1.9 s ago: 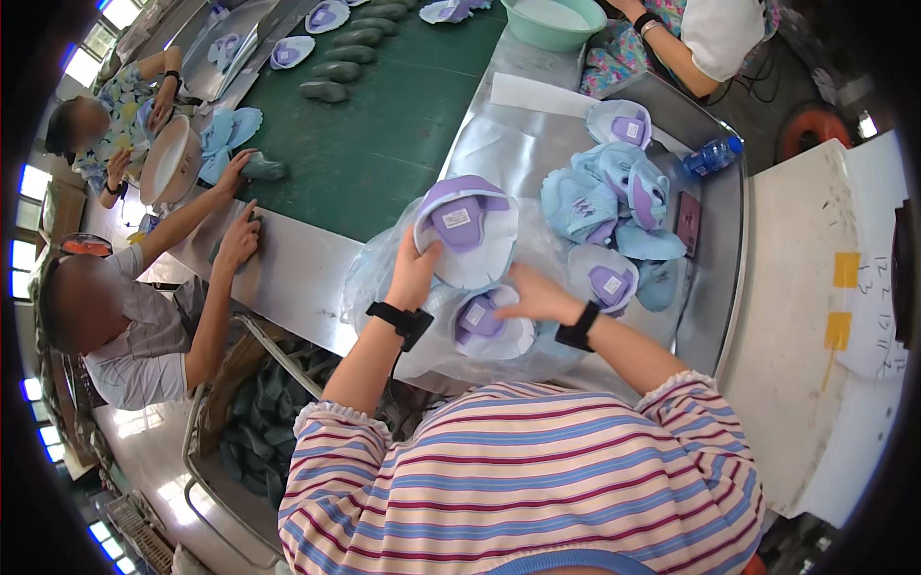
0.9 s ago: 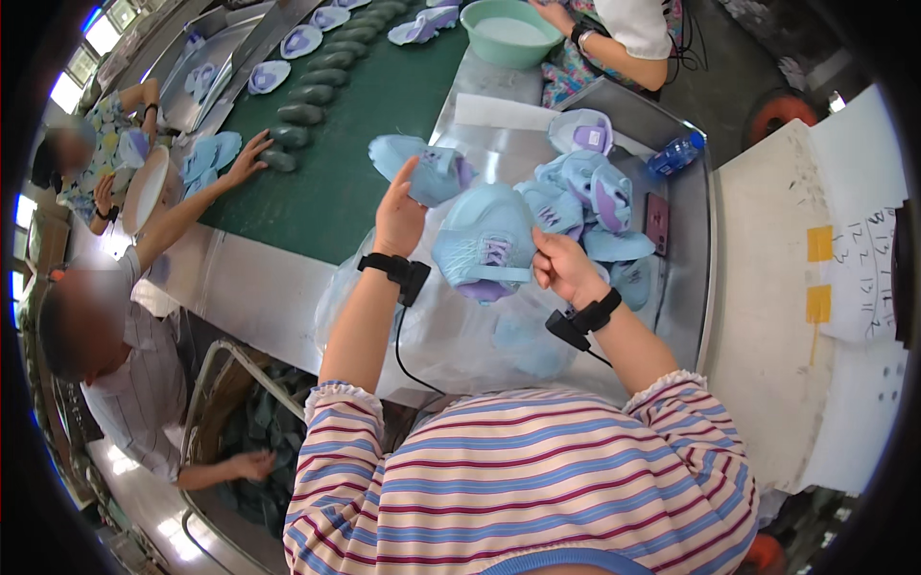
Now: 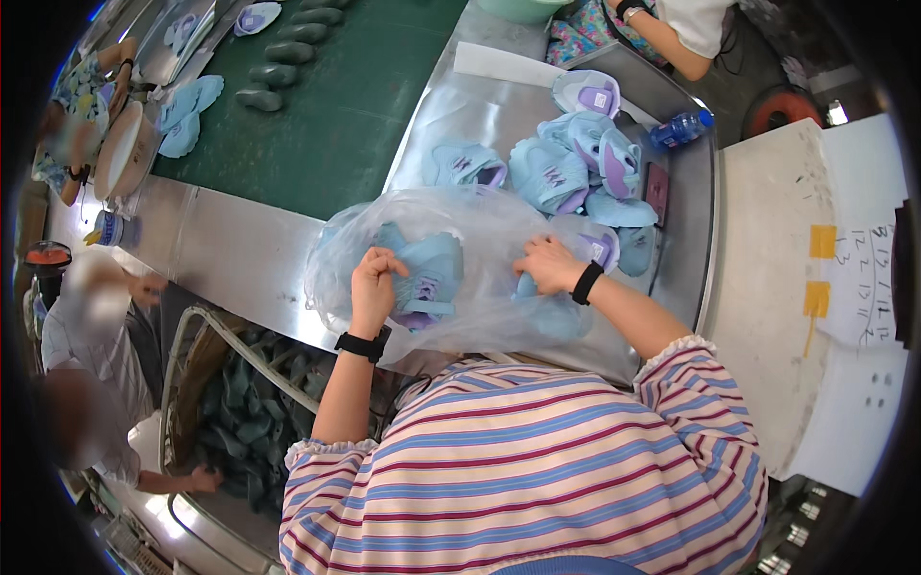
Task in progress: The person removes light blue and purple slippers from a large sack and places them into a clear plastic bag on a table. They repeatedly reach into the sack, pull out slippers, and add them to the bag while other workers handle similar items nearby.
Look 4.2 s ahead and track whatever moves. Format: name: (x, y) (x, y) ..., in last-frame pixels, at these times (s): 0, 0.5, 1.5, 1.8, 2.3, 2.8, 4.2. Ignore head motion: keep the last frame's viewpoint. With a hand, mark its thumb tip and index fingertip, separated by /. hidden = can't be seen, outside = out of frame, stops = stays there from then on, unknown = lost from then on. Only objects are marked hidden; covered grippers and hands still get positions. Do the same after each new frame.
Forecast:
light blue and purple slipper: (422, 276) (370, 205) (235, 157) (167, 116) hidden hidden hidden
light blue and purple slipper: (553, 308) (497, 193) (246, 139) hidden hidden hidden hidden
light blue and purple slipper: hidden hidden (372, 265) (372, 265) (372, 265) (372, 265) (390, 260)
clear plastic bag: (460, 273) (460, 273) (460, 273) (460, 273) (423, 270) (437, 281) (426, 280)
left hand: (382, 273)/(399, 265) (336, 246)/(337, 218) (215, 159)/(200, 161) (178, 129)/(163, 128) (348, 301)/(337, 271) (383, 311)/(375, 271) (370, 254)/(394, 251)
right hand: (534, 279)/(521, 264) (534, 200)/(519, 199) (452, 256)/(445, 256) (458, 254)/(449, 251) (424, 225)/(418, 196) (431, 268)/(420, 232) (488, 234)/(465, 209)

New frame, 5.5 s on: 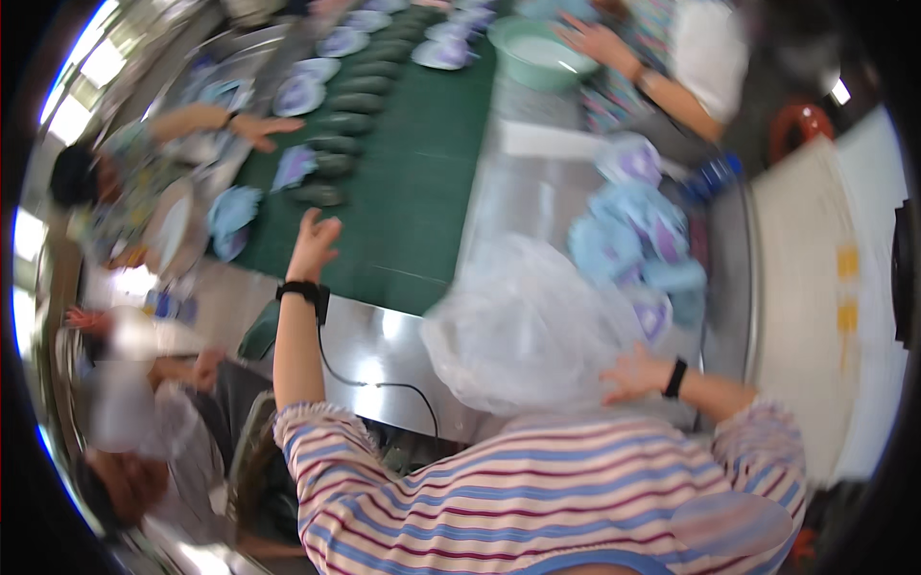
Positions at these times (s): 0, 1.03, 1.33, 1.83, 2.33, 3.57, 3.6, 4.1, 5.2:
clear plastic bag: (527, 328) (717, 449) (743, 500) (763, 446) (774, 471) hidden hidden hidden hidden
left hand: (338, 233)/(320, 227) (692, 469)/(717, 442) (725, 491)/(747, 478) (743, 457)/(754, 446) (763, 457)/(784, 439) (521, 558)/(515, 564) (521, 564)/(518, 570) outside outside
right hand: (609, 399)/(605, 381) (706, 460)/(745, 442) (749, 501)/(755, 482) (744, 459)/(750, 458) (757, 443)/(765, 439) outside outside outside (526, 570)/(523, 572)

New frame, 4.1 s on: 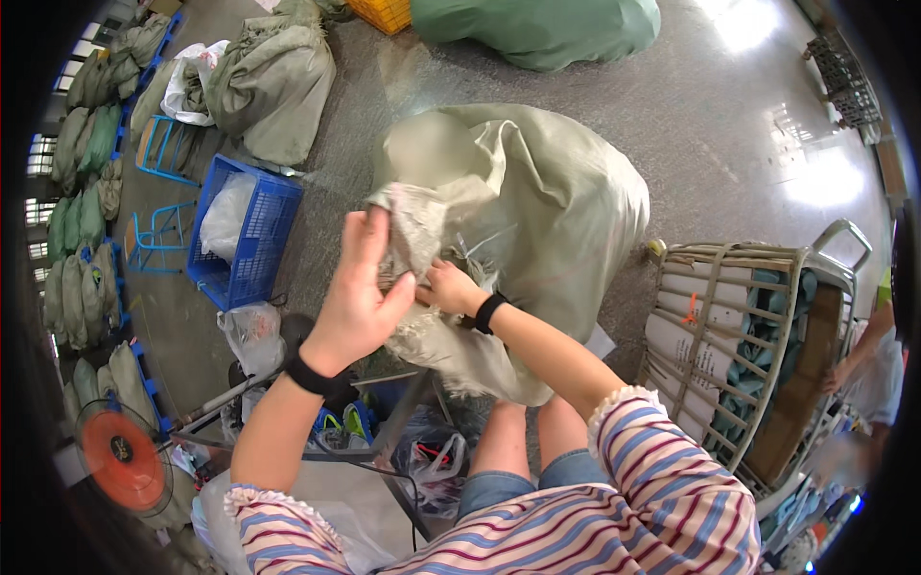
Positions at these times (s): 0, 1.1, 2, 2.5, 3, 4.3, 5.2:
large olive woven sack: (511, 237) (496, 225) (522, 220) (515, 231) (476, 227) stops
clear bag of slippers: hidden hidden hidden hidden (384, 289) (337, 556) (388, 572)
clear bag of slippers: hidden hidden hidden (513, 280) (595, 272) outside outside
left hand: (405, 275)/(377, 197) (498, 243)/(502, 240) (486, 256)/(489, 237) (421, 277)/(419, 264) (281, 385)/(274, 401) outside outside
right hand: (423, 286)/(426, 264) (506, 264)/(500, 247) (499, 248)/(497, 243) (545, 292)/(542, 287) (703, 280)/(696, 250) unknown

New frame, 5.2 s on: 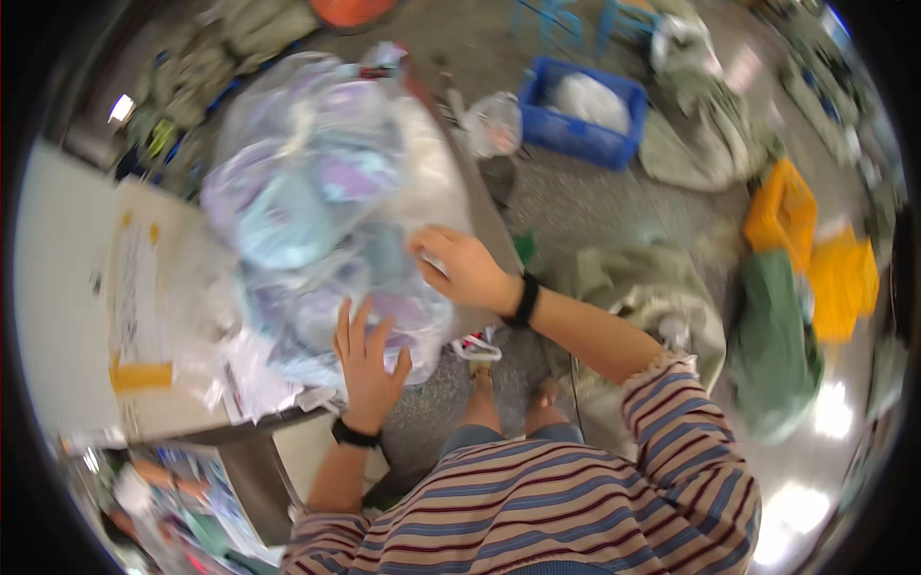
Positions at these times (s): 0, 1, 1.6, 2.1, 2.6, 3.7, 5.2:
large olive woven sack: (636, 323) (629, 326) (620, 343) (624, 332) (639, 373) hidden hidden
clear bag of slippers: (345, 313) hidden hidden hidden (334, 298) (334, 298) hidden
clear bag of slippers: hidden hidden (568, 360) (586, 360) (747, 296) outside outside
left hand: (413, 351)/(401, 323) (590, 301)/(591, 290) (523, 375)/(523, 371) (520, 392)/(515, 394) (572, 403)/(581, 388) outside outside
right hand: (431, 272)/(424, 254) (591, 394)/(587, 388) (598, 352)/(602, 349) (594, 384)/(596, 389) (783, 296)/(768, 305) (168, 547)/(167, 543) (217, 546)/(218, 545)

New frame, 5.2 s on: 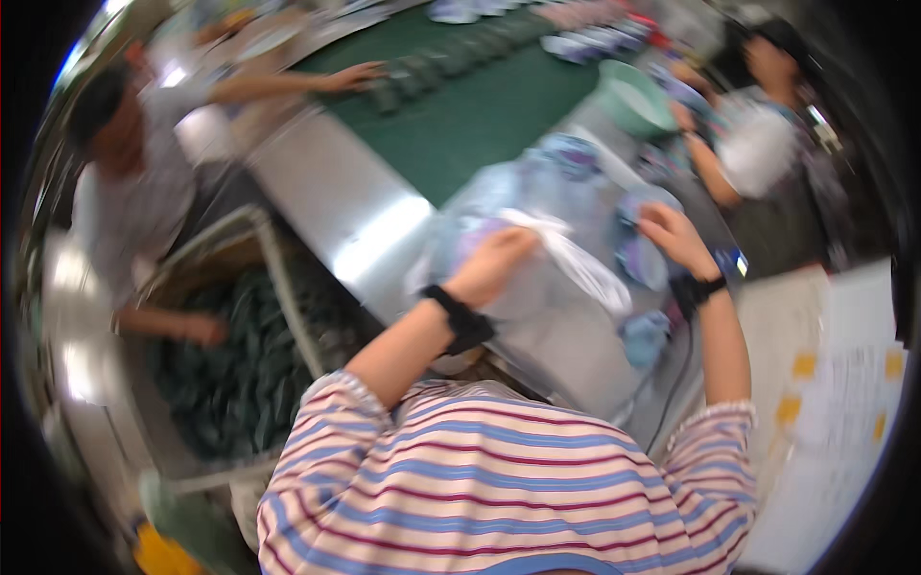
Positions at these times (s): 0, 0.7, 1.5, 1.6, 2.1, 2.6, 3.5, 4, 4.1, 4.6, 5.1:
clear bag of slippers: (497, 244) (522, 269) (531, 236) (538, 240) (511, 237) (521, 262) (490, 244) (525, 248) (524, 242) (517, 266) (528, 265)
light blue and purple slipper: hidden hidden hidden hidden hidden (536, 218) (536, 218) (536, 218) (536, 218) (536, 218) (552, 240)
left hand: (538, 239)/(546, 250) (521, 262)/(515, 261) (398, 170)/(402, 176) (381, 158)/(392, 168) (498, 234)/(506, 206) (436, 336)/(447, 313) (430, 212)/(432, 175) (447, 221)/(455, 229) (440, 203)/(450, 216) (412, 278)/(436, 257) (438, 301)/(440, 277)
right hand: (643, 230)/(640, 221) (674, 261)/(678, 252) (676, 193)/(669, 177) (694, 205)/(690, 189) (553, 233)/(558, 203) (569, 350)/(563, 330) (562, 225)/(564, 186) (513, 184)/(521, 136) (513, 179)/(514, 133) (545, 218)/(538, 197) (555, 241)/(558, 213)

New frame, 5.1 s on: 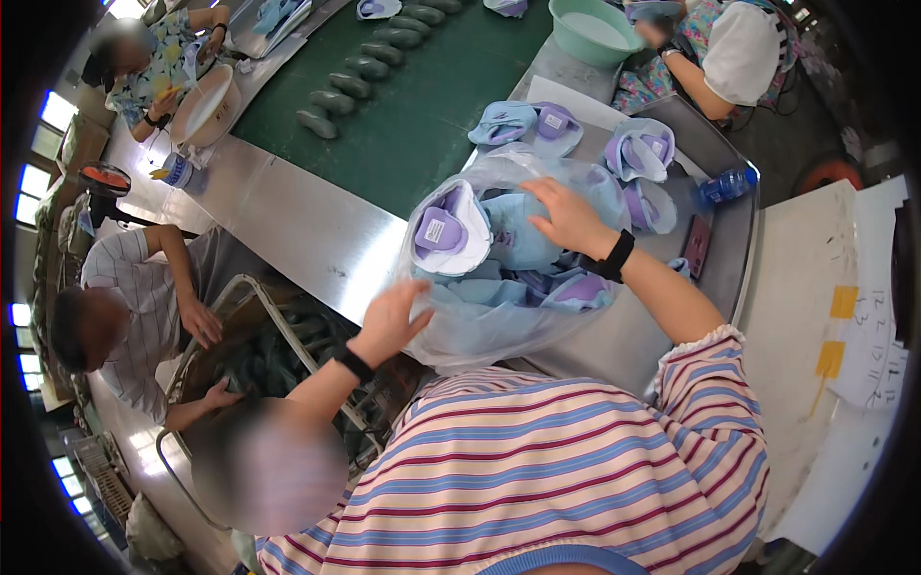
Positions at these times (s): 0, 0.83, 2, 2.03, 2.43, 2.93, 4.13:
light blue and purple slipper: (450, 230) (381, 184) (380, 119) (380, 119) (380, 119) hidden hidden
light blue and purple slipper: (521, 230) (525, 208) (420, 101) (420, 101) (420, 101) (420, 101) hidden
light blue and purple slipper: hidden hidden (552, 242) (547, 237) (475, 177) (410, 177) (434, 120)
light blue and purple slipper: hidden hidden hidden hidden hidden (487, 299) (524, 156)
left hand: (430, 322)/(425, 297) (356, 180)/(342, 151) (514, 251)/(538, 207) (512, 247)/(537, 205) (465, 203)/(459, 178) (370, 195)/(395, 174) (451, 151)/(439, 135)
right hand: (532, 223)/(526, 191) (554, 194)/(533, 152) (576, 183)/(571, 192) (581, 178)/(573, 188) (507, 205)/(525, 145) (516, 295)/(524, 261) (558, 158)/(535, 155)

